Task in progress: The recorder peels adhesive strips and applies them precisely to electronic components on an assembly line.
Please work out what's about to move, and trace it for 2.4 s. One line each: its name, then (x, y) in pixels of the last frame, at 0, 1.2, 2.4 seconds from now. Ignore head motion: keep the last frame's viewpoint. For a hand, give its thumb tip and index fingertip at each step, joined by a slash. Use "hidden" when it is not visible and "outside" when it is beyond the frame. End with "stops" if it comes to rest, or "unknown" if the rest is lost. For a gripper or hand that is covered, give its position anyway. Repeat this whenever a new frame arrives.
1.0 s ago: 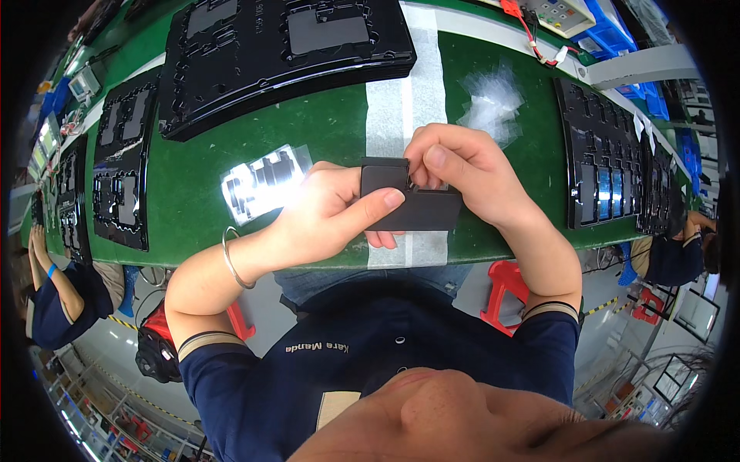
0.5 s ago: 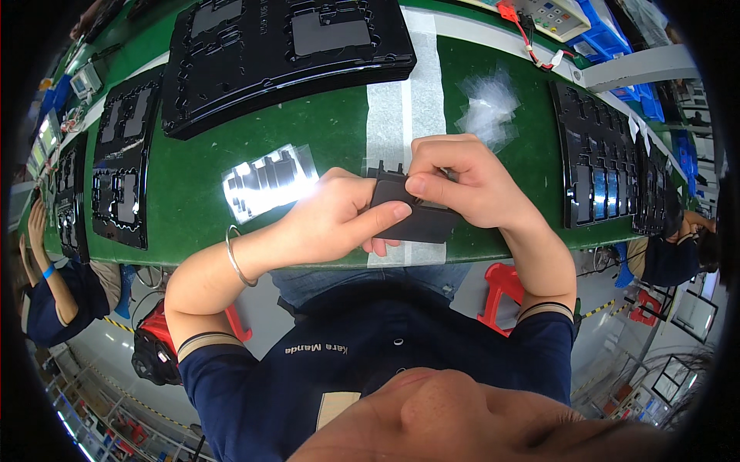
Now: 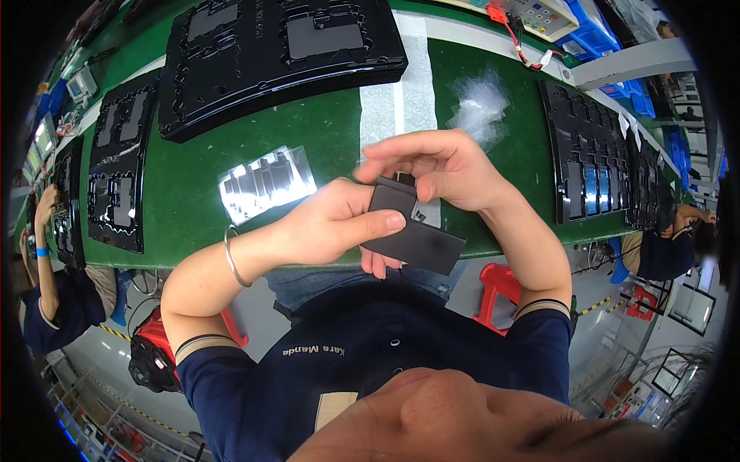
black L-shaped battery: (410, 234) (404, 177) (440, 207)
left hand: (401, 216)/(400, 245) (389, 176)/(393, 183) (356, 251)/(373, 211)
right hand: (410, 197)/(367, 153) (414, 190)/(394, 147) (449, 250)/(427, 194)

